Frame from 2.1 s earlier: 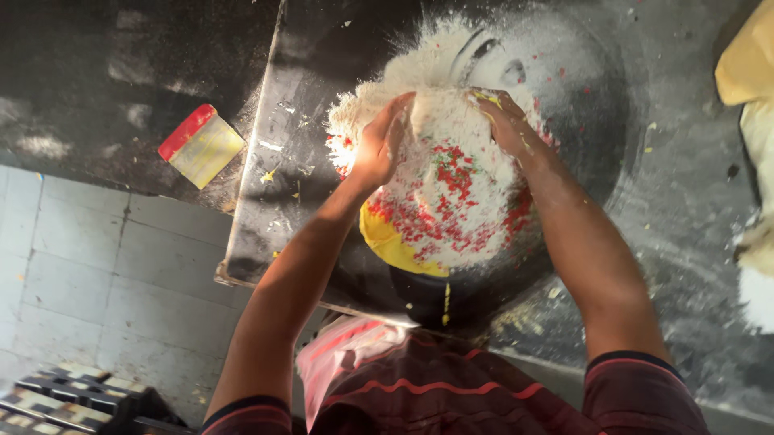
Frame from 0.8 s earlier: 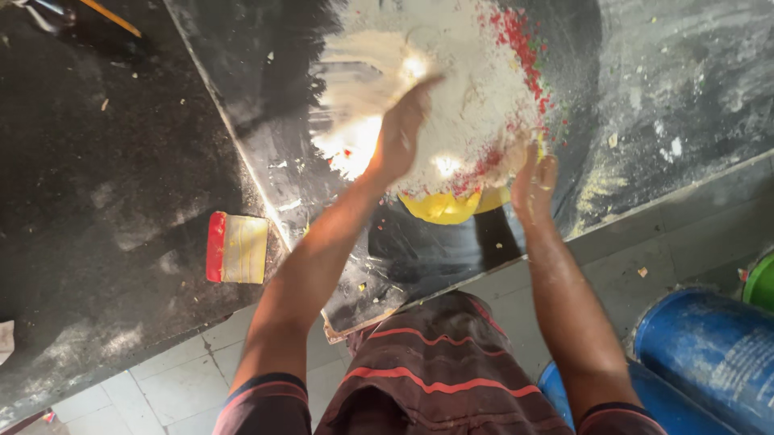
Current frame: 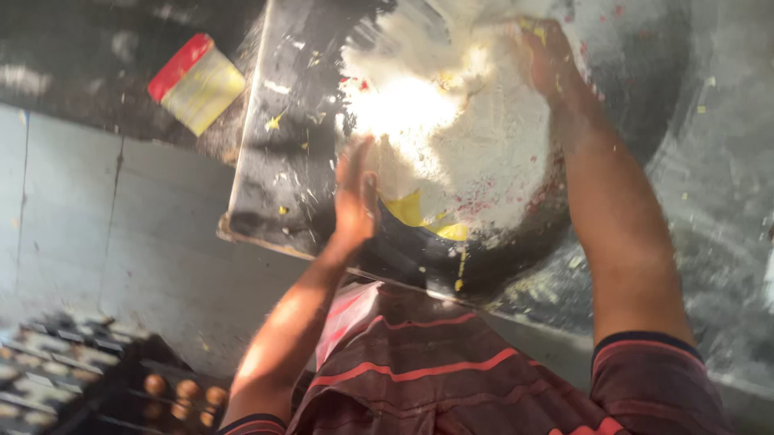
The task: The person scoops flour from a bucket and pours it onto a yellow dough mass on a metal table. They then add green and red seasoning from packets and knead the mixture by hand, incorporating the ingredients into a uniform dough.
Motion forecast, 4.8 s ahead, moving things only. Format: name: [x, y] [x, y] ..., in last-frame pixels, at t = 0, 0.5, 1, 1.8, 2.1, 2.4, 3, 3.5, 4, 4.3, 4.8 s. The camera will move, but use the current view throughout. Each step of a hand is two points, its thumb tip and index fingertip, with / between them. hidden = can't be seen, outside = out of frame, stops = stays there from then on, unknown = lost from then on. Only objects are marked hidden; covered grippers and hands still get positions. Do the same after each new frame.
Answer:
flour and yellow dough mixture: [460, 139] [480, 149] [467, 141] [483, 143] [488, 138] [486, 133] [475, 134] [483, 127] [484, 134] [482, 127] [474, 127]
left hand: [369, 175]/[367, 141] [428, 158]/[419, 118] [396, 113]/[417, 83] [464, 98]/[463, 49] [494, 119]/[508, 85] [458, 119]/[466, 87] [451, 127]/[429, 82] [463, 112]/[460, 100] [467, 31]/[492, 5] [453, 99]/[483, 58] [467, 95]/[486, 80]
right hand: [522, 24]/[519, 12] [495, 110]/[478, 83] [408, 207]/[409, 154] [469, 181]/[535, 169] [472, 155]/[495, 129] [549, 136]/[536, 123] [491, 95]/[484, 84] [518, 148]/[528, 132] [420, 196]/[512, 218] [431, 156]/[490, 149] [492, 154]/[510, 126]

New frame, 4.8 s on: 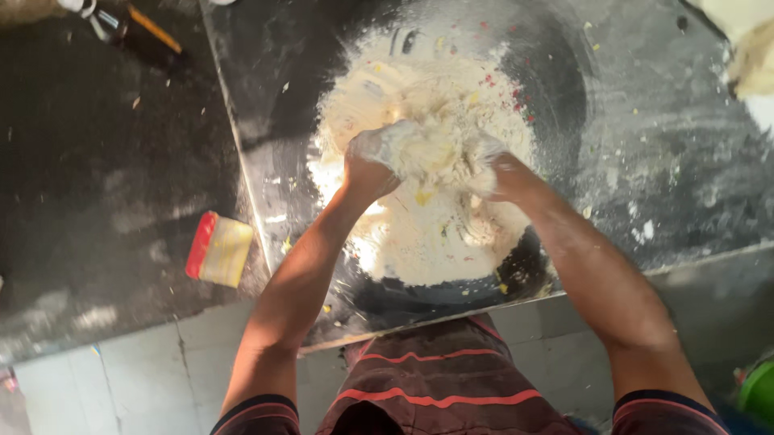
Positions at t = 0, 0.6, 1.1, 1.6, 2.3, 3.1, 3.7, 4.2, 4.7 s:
flour and yellow dough mixture: [433, 163] [436, 166] [437, 157] [439, 160] [434, 156] [425, 158] [430, 158] [433, 151] [440, 147]
left hand: [411, 146]/[419, 127] [412, 194]/[373, 185] [436, 152]/[398, 126] [381, 151]/[371, 110] [405, 129]/[429, 117] [430, 219]/[392, 206] [440, 139]/[417, 118] [365, 129]/[373, 91] [434, 142]/[435, 93]
right hand: [460, 174]/[460, 146] [456, 109]/[437, 91] [450, 155]/[433, 124] [524, 179]/[562, 144] [449, 170]/[461, 123] [469, 61]/[440, 39] [452, 122]/[445, 102] [538, 186]/[529, 164] [451, 167]/[462, 132]

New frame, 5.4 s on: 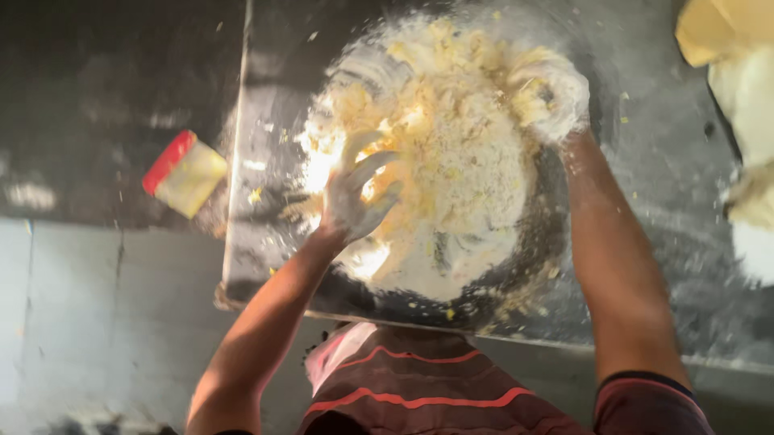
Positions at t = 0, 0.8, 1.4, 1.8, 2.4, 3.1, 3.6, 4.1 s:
flour and yellow dough mixture: [435, 151] [429, 148] [429, 151] [439, 160] [438, 166] [425, 152] [425, 168] [428, 156]
left hand: [392, 192]/[387, 156] [433, 154]/[415, 121] [406, 75]/[423, 36] [422, 97]/[460, 84] [413, 175]/[418, 136] [459, 143]/[399, 109] [427, 161]/[432, 114] [366, 73]/[395, 31]
right hand: [512, 105]/[511, 79] [467, 130]/[469, 110] [412, 255]/[479, 246] [427, 214]/[466, 190] [482, 167]/[467, 130] [461, 138]/[444, 98] [475, 166]/[480, 127] [383, 235]/[459, 211]

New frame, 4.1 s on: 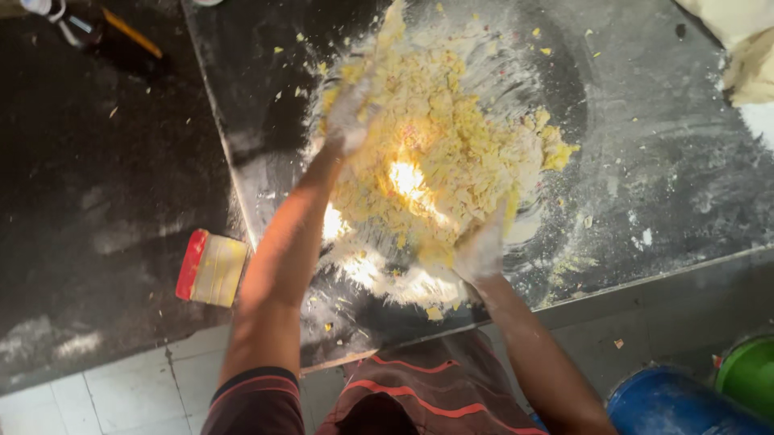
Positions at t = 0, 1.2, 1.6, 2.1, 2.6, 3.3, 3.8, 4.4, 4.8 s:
flour and yellow dough mixture: [433, 157] [426, 158] [415, 154] [419, 157] [430, 159] [431, 162] [431, 159] [427, 141] [431, 152]
left hand: [346, 105]/[355, 55] [425, 261]/[391, 249] [424, 160]/[398, 163] [430, 152]/[396, 126] [354, 158]/[338, 127] [422, 155]/[410, 111] [384, 104]/[399, 60] [396, 117]/[405, 101] [419, 171]/[430, 139]
right hand: [419, 246]/[484, 196] [464, 16]/[440, 10] [444, 101]/[409, 98] [459, 145]/[444, 113] [534, 168]/[558, 133] [454, 141]/[451, 120] [421, 267]/[447, 221] [421, 170]/[440, 131] [461, 159]/[454, 104]

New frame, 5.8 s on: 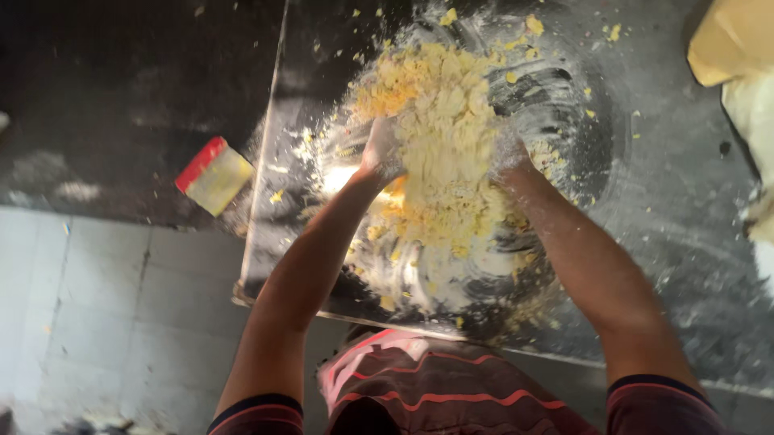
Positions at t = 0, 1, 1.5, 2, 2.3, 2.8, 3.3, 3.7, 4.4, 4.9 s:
flour and yellow dough mixture: [438, 147] [466, 157] [452, 157] [453, 151] [454, 160] [442, 167] [458, 174] [467, 161] [464, 156] [457, 153]
left hand: [384, 108]/[415, 107] [445, 126]/[464, 101] [425, 164]/[431, 127] [399, 161]/[363, 144] [451, 146]/[430, 103] [436, 159]/[450, 114] [433, 82]/[452, 88] [429, 173]/[454, 112] [412, 195]/[413, 159] [452, 163]/[423, 127]
right hand: [463, 145]/[465, 125] [433, 194]/[479, 174] [478, 149]/[485, 107] [497, 111]/[506, 74] [456, 165]/[456, 131] [476, 161]/[493, 130] [463, 253]/[456, 210] [470, 179]/[471, 172] [517, 157]/[519, 124] [493, 139]/[478, 104]

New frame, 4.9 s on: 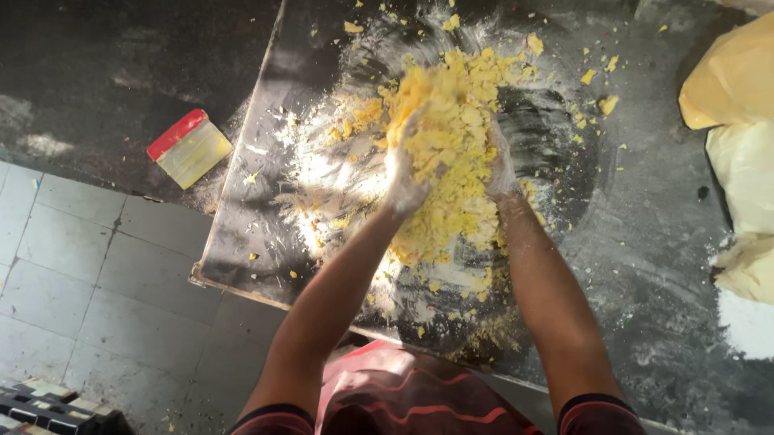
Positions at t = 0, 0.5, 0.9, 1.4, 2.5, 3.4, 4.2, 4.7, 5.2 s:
flour and yellow dough mixture: [445, 157] [443, 166] [433, 175] [445, 189] [436, 167] [438, 168] [440, 172] [441, 174] [444, 161]
left hand: [439, 167]/[415, 127] [424, 161]/[425, 109] [409, 180]/[441, 141] [427, 137]/[463, 76] [420, 151]/[442, 118] [436, 207]/[436, 144] [441, 155]/[456, 127] [427, 157]/[439, 122] [419, 93]/[428, 61]
right hand: [482, 146]/[472, 110] [502, 155]/[481, 140] [488, 180]/[483, 161] [404, 276]/[452, 243] [465, 187]/[493, 141] [422, 186]/[451, 146] [455, 157]/[469, 125] [485, 173]/[476, 146] [591, 58]/[541, 47]

